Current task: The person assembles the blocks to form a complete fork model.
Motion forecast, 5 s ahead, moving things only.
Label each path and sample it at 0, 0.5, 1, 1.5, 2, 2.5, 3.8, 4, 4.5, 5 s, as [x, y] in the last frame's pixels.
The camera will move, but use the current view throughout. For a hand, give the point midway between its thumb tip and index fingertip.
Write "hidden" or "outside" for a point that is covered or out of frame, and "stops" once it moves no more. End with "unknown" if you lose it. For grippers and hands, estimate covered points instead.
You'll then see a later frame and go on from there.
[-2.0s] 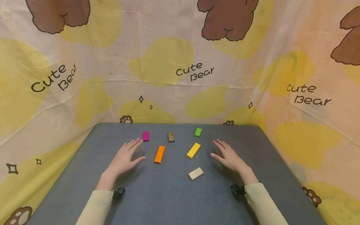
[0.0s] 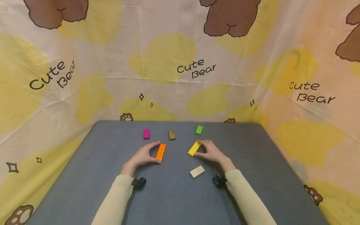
long orange block: [161, 153] [161, 153] [161, 153] [161, 153] [161, 153] [159, 154] [165, 157] [167, 158] [170, 159] [172, 160]
left hand: [159, 152] [159, 154] [160, 153] [160, 153] [160, 154] [158, 154] [164, 158] [166, 159] [169, 160] [172, 161]

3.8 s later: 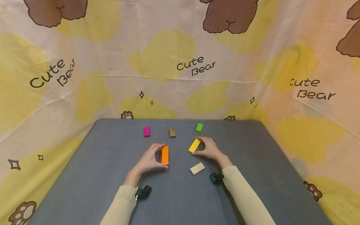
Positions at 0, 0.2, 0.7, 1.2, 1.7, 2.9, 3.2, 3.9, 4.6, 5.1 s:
long orange block: [165, 155] [167, 155] [170, 157] [172, 158] [175, 159] [178, 164] stops
left hand: [164, 156] [166, 156] [169, 157] [172, 158] [174, 159] [178, 164] [178, 165] [178, 165] [178, 163] [174, 160]

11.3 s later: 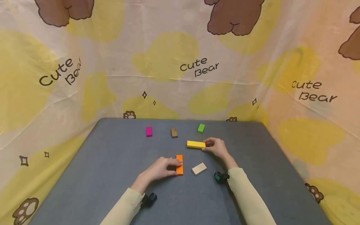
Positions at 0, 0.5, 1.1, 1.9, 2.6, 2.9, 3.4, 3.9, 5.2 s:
long yellow block: [196, 144] [195, 145] [190, 145] [184, 146] [181, 148] [181, 150] stops
right hand: [201, 146] [199, 147] [195, 147] [189, 147] [186, 149] [186, 150] [186, 151] stops

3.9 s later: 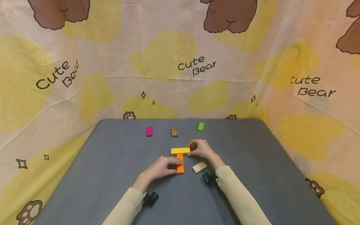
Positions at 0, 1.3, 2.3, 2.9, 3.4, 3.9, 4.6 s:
right hand: [185, 152] [185, 153] [187, 151] [194, 150] [198, 158] [199, 166] [196, 167]

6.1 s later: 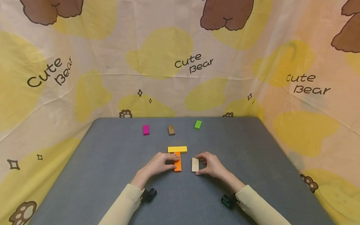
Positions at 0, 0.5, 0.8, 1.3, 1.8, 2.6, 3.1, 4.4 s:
cream wooden block: [195, 165] [190, 169] [187, 172] [183, 176] [180, 178] stops
right hand: [193, 167] [188, 171] [185, 173] [181, 178] stops

